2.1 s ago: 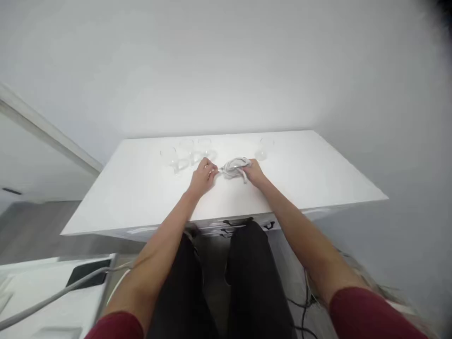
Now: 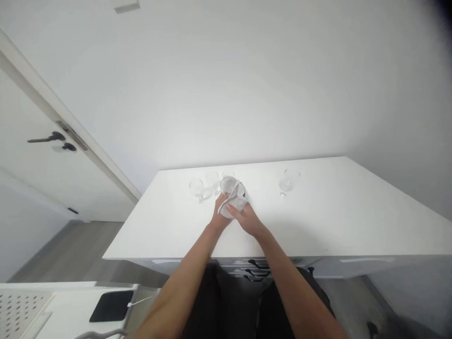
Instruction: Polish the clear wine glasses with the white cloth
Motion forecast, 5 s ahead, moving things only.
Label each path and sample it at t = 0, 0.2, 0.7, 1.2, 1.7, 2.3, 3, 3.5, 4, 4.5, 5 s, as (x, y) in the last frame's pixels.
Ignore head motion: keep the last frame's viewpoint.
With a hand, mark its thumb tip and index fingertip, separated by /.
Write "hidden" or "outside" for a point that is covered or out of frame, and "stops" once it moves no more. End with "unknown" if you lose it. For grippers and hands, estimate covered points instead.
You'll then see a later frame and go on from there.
white cloth: (233, 198) (240, 202) (275, 190) (255, 196) (262, 206) (271, 228) (268, 211) (273, 213) (292, 207) (275, 218) (303, 221)
clear wine glass: (230, 188) (236, 194) (269, 191) (247, 188) (250, 194) (253, 196) (252, 193) (254, 194) (253, 191) (263, 191) (313, 188)
right hand: (233, 205)/(227, 195) (244, 199)/(236, 189) (270, 186)/(267, 185) (248, 201)/(250, 201) (265, 205)/(260, 202) (257, 206)/(258, 214) (278, 194)/(274, 202) (280, 192)/(277, 200) (300, 188)/(306, 205) (275, 202)/(274, 208) (305, 199)/(306, 200)

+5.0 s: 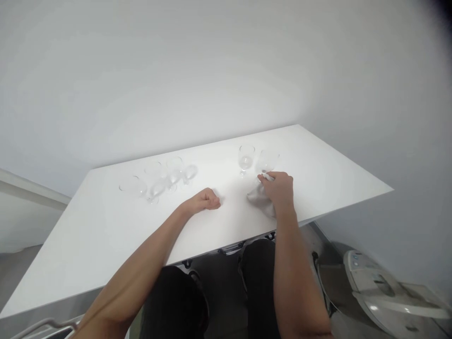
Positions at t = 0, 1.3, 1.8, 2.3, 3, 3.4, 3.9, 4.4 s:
white cloth: (261, 198) (257, 203) (224, 202) (195, 198) (212, 202) (213, 189) (206, 195) (210, 193)
clear wine glass: (176, 169) (176, 169) (178, 170) (193, 165) (198, 175) (203, 175) (200, 178) (205, 175)
left hand: (218, 202)/(202, 205) (224, 205)/(204, 204) (208, 176)/(194, 188) (195, 172)/(200, 171) (184, 165)/(189, 166) (190, 166)/(193, 166) (191, 167)/(196, 167) (200, 175)/(206, 164)
right hand: (261, 175)/(263, 176) (254, 184)/(253, 179) (221, 180)/(218, 168) (189, 174)/(188, 175) (222, 192)/(217, 181) (215, 185)/(211, 181) (203, 198)/(198, 175) (207, 190)/(204, 174)

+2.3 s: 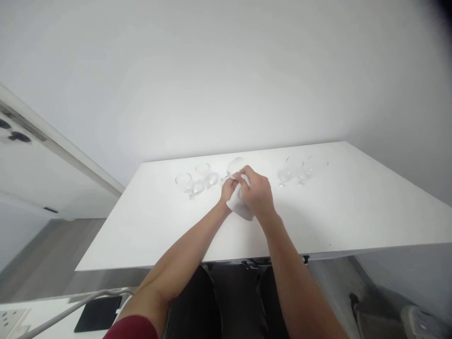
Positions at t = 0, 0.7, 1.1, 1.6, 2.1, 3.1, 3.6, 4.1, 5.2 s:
white cloth: (240, 200) (254, 207) (259, 194) (251, 199) (257, 197) (269, 196) (265, 193) (262, 194) (263, 197)
clear wine glass: (236, 169) (242, 178) (250, 178) (248, 181) (255, 179) (264, 178) stops
left hand: (239, 175)/(243, 174) (231, 167)/(234, 168) (239, 168)/(240, 169) (241, 169)/(245, 170) (253, 178)/(254, 168) (260, 186)/(258, 173) (252, 180)/(259, 172) (257, 181)/(262, 170) (260, 187)/(260, 170)
right hand: (238, 176)/(235, 177) (266, 198)/(261, 186) (262, 190)/(257, 185) (247, 200)/(245, 178) (255, 193)/(251, 177) (274, 187)/(261, 182) (267, 187)/(264, 180) (268, 189)/(261, 182) (271, 187)/(259, 182)

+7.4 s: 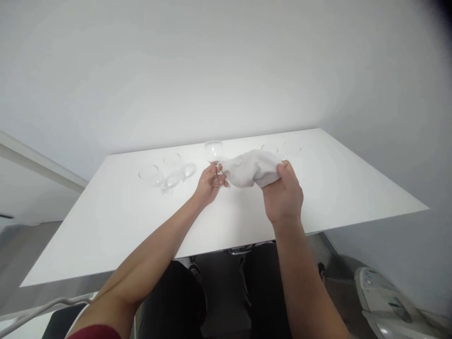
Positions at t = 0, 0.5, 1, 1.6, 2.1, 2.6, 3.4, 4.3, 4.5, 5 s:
white cloth: (251, 169) (250, 184) (241, 181) (248, 190) (242, 188) (236, 186) (220, 215) (223, 217) (223, 194) (224, 217)
clear wine glass: (215, 157) (239, 177) (233, 178) (240, 186) (241, 186) (244, 177) (216, 184) (211, 187) (216, 181) (212, 187)
left hand: (216, 163)/(220, 170) (236, 186)/(236, 197) (235, 193)/(230, 205) (233, 196)/(226, 208) (237, 203)/(223, 210) (233, 189)/(234, 186) (211, 185)/(228, 175) (204, 184)/(218, 182) (217, 183)/(221, 176) (208, 185)/(216, 181)
right hand: (277, 163)/(276, 175) (244, 174)/(246, 174) (240, 181)/(249, 159) (244, 185)/(246, 172) (241, 182)/(248, 168) (231, 184)/(238, 172) (212, 206)/(210, 198) (208, 213)/(211, 214) (223, 199)/(222, 191) (213, 214)/(216, 214)

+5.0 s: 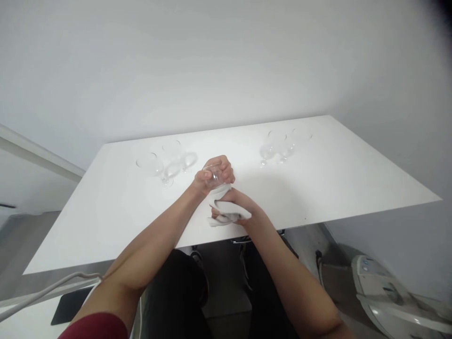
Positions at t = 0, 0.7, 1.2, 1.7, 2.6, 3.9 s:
white cloth: (227, 207) (222, 206) (226, 189) (228, 190) (230, 196) (249, 200)
clear wine glass: (215, 176) (218, 174) (215, 170) (219, 166) (225, 166) (267, 163)
left hand: (211, 173)/(219, 169) (217, 171)/(219, 167) (214, 157)/(214, 154) (223, 163)/(221, 159) (229, 162)/(225, 155) (218, 153)/(229, 144)
right hand: (215, 204)/(219, 204) (214, 197)/(214, 192) (227, 177)/(224, 179) (231, 183)/(232, 190) (240, 199)/(232, 195) (259, 204)/(254, 200)

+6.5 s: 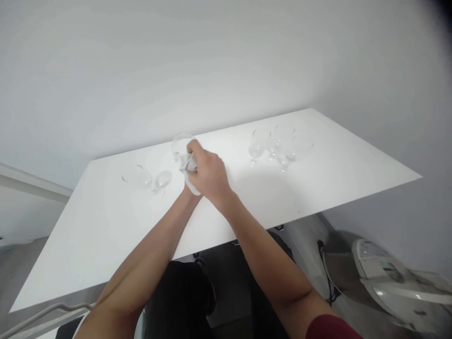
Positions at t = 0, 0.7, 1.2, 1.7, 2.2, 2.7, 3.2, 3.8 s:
white cloth: (191, 172) (206, 169) (216, 169) (216, 158) stops
clear wine glass: (183, 149) (190, 153) (187, 157) (200, 154) (206, 150) (211, 149) (205, 153) (207, 152)
left hand: (196, 153)/(208, 161) (173, 151)/(187, 154) (171, 151)/(183, 156) (194, 150)/(201, 150) (195, 151)/(202, 146) (201, 153)/(202, 145) (198, 159)/(200, 148) (202, 157)/(203, 145)
right hand: (198, 170)/(187, 158) (210, 170)/(209, 166) (220, 160)/(219, 162) (207, 168)/(212, 144) (211, 158)/(217, 133) (216, 153)/(219, 138) (207, 161)/(211, 141) (211, 167)/(212, 143)

